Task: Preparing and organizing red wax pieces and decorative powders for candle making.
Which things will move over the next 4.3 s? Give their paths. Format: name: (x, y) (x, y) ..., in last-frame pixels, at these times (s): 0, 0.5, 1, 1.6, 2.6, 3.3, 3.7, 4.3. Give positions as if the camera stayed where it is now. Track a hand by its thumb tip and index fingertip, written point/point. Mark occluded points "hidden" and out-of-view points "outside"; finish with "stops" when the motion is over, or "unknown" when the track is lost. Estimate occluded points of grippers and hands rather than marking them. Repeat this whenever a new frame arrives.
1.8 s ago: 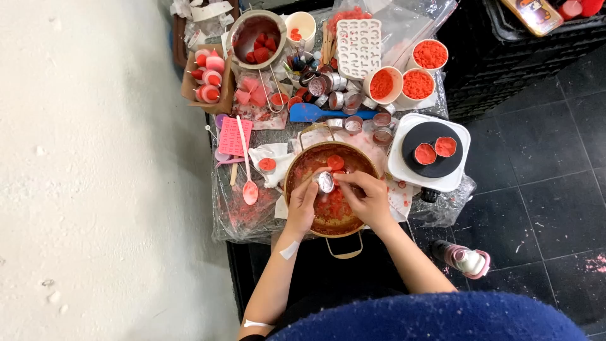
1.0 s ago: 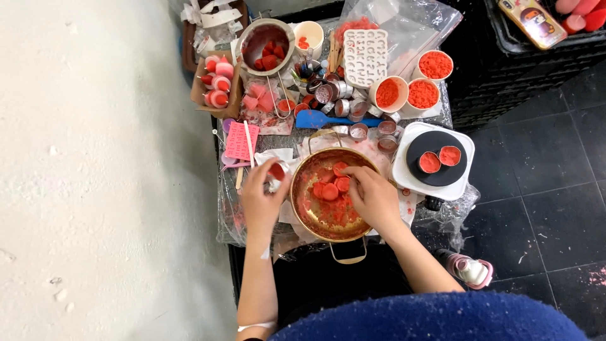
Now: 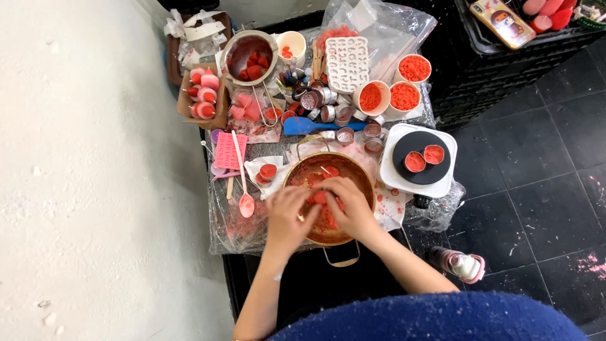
clear zip bag of red wax crumbs: (341, 35) (341, 35) (341, 35) (341, 35) (336, 9) (361, 10) (310, 85) (273, 110)
white silicone alphabet mold: (347, 64) (347, 64) (347, 64) (347, 64) (328, 53) (331, 40) (327, 33) (317, 19)
left hand: (316, 205)/(311, 191) (311, 216)/(306, 200) (259, 200)/(253, 198) (324, 90)/(323, 75) (337, 83)/(319, 64) (347, 71)/(327, 20) (329, 127)/(289, 27) (304, 137)/(250, 63)
right hand: (327, 196)/(317, 187) (315, 195)/(309, 186) (317, 156)/(317, 138) (391, 34)/(391, 20) outside outside (295, 22)/(293, 17) (276, 92)/(272, 96)

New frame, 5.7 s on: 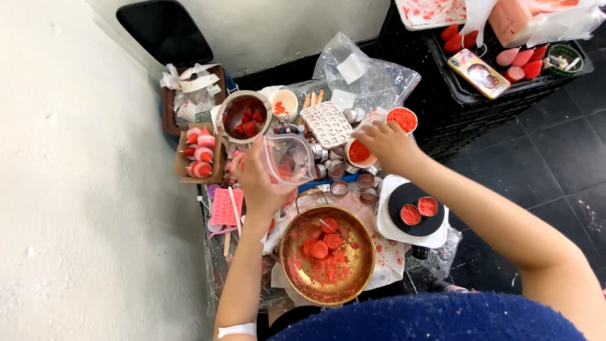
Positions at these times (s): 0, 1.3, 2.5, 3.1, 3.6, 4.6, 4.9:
clear zip bag of red wax crumbs: (287, 161) (287, 169) (299, 160) (291, 163) (266, 164) stops
paper cup of red wax crumbs: (360, 152) (294, 159) (323, 138) (366, 105) (357, 139) stops
left hand: (303, 172)/(259, 136) (322, 185)/(271, 142) (323, 180)/(273, 133) (316, 184)/(265, 136) (297, 180)/(236, 142) (300, 180)/(239, 141) (301, 180)/(241, 141)
right hand: (380, 159)/(354, 133) (300, 181)/(284, 145) (339, 112)/(316, 117) (374, 108)/(367, 96) (364, 159)/(365, 124) (407, 165)/(387, 132) (413, 164)/(392, 130)

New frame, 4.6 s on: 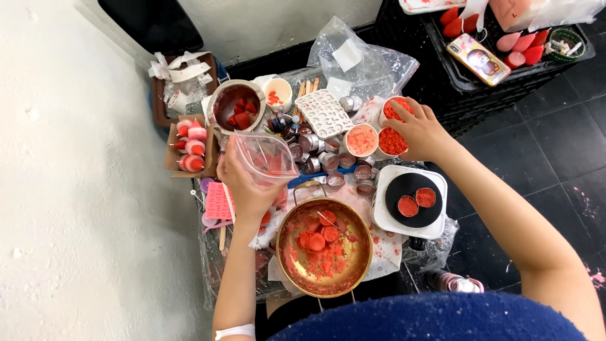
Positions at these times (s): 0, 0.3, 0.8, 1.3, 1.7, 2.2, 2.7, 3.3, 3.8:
clear zip bag of red wax crumbs: (264, 161) (264, 160) (294, 156) (296, 162) (292, 164) (285, 167) (257, 167) (264, 170) (262, 171)
paper cup of red wax crumbs: (392, 141) (398, 139) (360, 136) (309, 153) (301, 163) (290, 160) (247, 169) (258, 171) (248, 161)
left hand: (296, 176)/(232, 138) (296, 176)/(234, 137) (319, 179)/(269, 131) (328, 179)/(282, 132) (320, 178)/(277, 134) (318, 181)/(268, 137) (297, 177)/(231, 142) (299, 179)/(239, 142) (293, 178)/(240, 144)
right hand: (405, 158)/(385, 125) (411, 157)/(390, 123) (367, 159)/(352, 109) (324, 171)/(304, 124) (315, 175)/(296, 147) (307, 177)/(284, 138) (279, 175)/(249, 140) (286, 172)/(261, 142) (265, 171)/(276, 135)

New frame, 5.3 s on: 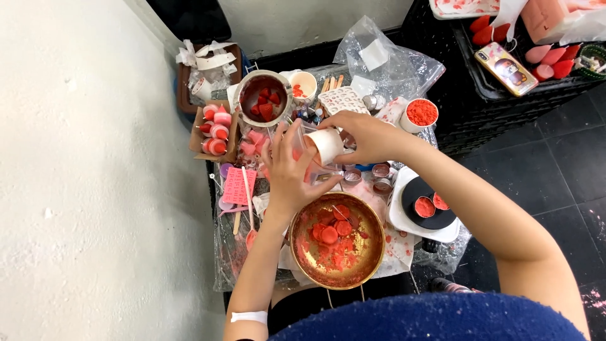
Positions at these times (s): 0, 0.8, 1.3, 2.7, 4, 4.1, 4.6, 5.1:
clear zip bag of red wax crumbs: (311, 163) (303, 168) (304, 170) (300, 163) (298, 159) stops
paper cup of red wax crumbs: (325, 146) (318, 155) (321, 155) (321, 151) (337, 144) (343, 141) (376, 129) (395, 133)
left hand: (341, 177)/(316, 141) (332, 181)/(316, 144) (333, 184)/(319, 147) (321, 182)/(301, 152) (322, 176)/(287, 149) stops
right hand: (338, 164)/(322, 127) (329, 173)/(311, 142) (330, 172)/(313, 139) (331, 172)/(312, 137) (350, 164)/(332, 117) (356, 164)/(336, 119) (373, 153)/(373, 112) (396, 155)/(397, 115)

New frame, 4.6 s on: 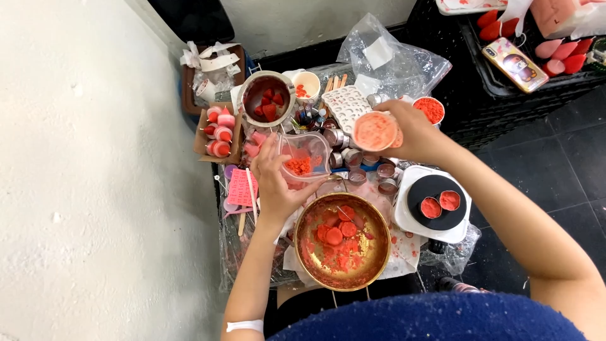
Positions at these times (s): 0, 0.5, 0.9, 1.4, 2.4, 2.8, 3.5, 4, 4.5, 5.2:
clear zip bag of red wax crumbs: (302, 160) (303, 161) (302, 160) (305, 163) (302, 165) (302, 169) (288, 171) (294, 167) (299, 165) (303, 165)
paper cup of red wax crumbs: (376, 132) (397, 134) stops
paper cup of red wax crumbs: (428, 111) (428, 111) (428, 111) (430, 110) (318, 160) (312, 163) (287, 165) (305, 155) (336, 151) (402, 135)
left hand: (325, 180)/(287, 154) (325, 180)/(289, 154) (326, 180)/(288, 154) (333, 182)/(284, 149) (334, 179)/(281, 141) (334, 182)/(286, 141) (322, 185)/(263, 146) (324, 184)/(267, 143) (325, 185)/(273, 144) (324, 188)/(294, 155)
right hand: (375, 155)/(374, 113) (398, 156)/(398, 116) (420, 154)/(406, 99) (422, 132)/(434, 94) (333, 167)/(307, 138) (325, 174)/(301, 142) (302, 176)/(291, 141) (324, 171)/(300, 132) (345, 168)/(331, 123) (408, 156)/(409, 116)

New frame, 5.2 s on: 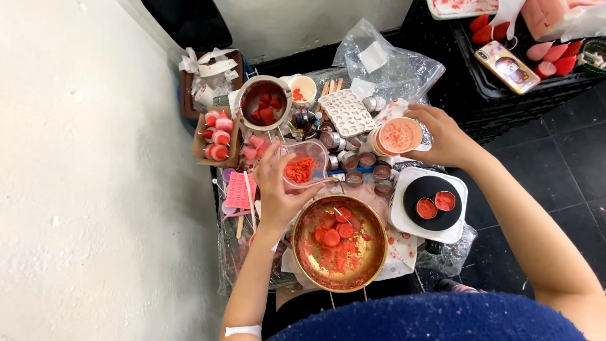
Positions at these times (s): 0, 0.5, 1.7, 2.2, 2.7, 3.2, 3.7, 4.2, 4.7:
clear zip bag of red wax crumbs: (302, 166) (295, 167) (271, 163) (361, 111) (415, 48) (387, 82) (396, 85) (396, 89) (397, 78)
white silicone alphabet mold: (347, 113) (347, 113) (347, 113) (355, 113) (361, 113) (339, 108) (337, 108) (339, 107) (338, 101)
paper cup of red wax crumbs: (379, 143) (379, 142) (385, 143) (389, 140) (393, 136) stops
paper cup of red wax crumbs: (385, 141) (385, 139) (393, 141) (396, 138) (401, 136) stops
paper cup of red wax crumbs: (399, 135) (398, 138) (405, 138) (414, 131) stops
left hand: (323, 188)/(293, 156) (322, 186)/(277, 155) (287, 164)/(240, 154) (380, 118)/(345, 92) (355, 112)/(344, 89) (371, 130)/(367, 107) (372, 131)/(367, 117) (375, 138)/(374, 104) (342, 117)/(346, 103)
right hand: (405, 156)/(406, 117) (399, 167)/(400, 99) (398, 155)/(406, 106) (349, 150)/(361, 90) (440, 28)/(439, 20) (403, 84)/(399, 88) (424, 89)/(431, 96) (427, 112)/(445, 108) (408, 126)/(422, 103)

